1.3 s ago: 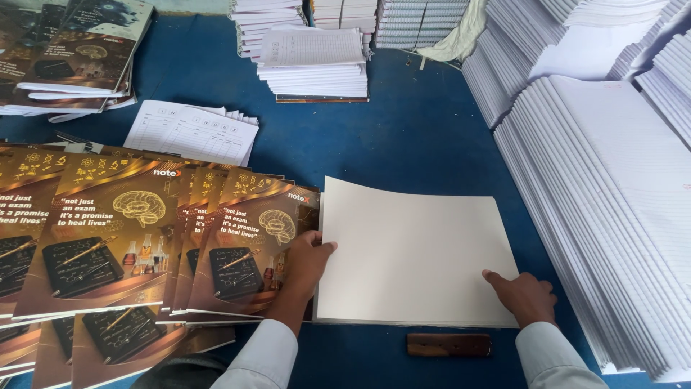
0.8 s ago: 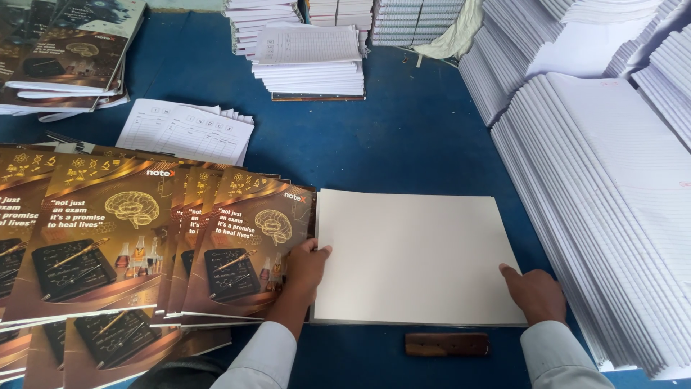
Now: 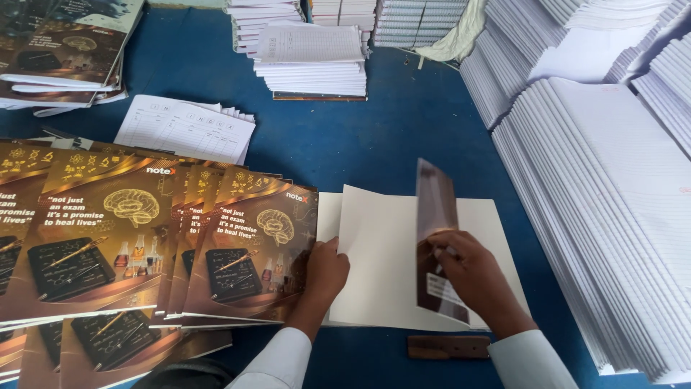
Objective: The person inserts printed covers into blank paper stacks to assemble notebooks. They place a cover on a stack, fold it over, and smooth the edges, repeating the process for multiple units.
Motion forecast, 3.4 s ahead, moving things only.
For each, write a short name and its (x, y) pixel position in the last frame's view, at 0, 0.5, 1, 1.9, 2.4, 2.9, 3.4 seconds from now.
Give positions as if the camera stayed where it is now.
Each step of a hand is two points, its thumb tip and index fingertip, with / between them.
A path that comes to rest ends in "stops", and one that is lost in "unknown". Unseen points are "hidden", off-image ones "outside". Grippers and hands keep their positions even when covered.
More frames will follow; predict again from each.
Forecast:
brown printed notebook cover with white inside: (405, 254) (400, 256) (384, 259) (383, 260) (388, 257) stops
dark wooden creasing block: (448, 347) (448, 347) (448, 347) (448, 347) (448, 347) (440, 346) (425, 317)
left hand: (340, 254)/(335, 238) (336, 257)/(339, 246) (336, 260)/(336, 254) (333, 258)/(336, 242) (378, 304)/(361, 268) (380, 300)/(365, 267) (378, 299)/(364, 240)
right hand: (438, 250)/(431, 241) (401, 269)/(432, 219) (374, 271)/(404, 223) (371, 274)/(399, 233) (384, 268)/(407, 235) (456, 349)/(446, 332) (444, 326)/(419, 302)

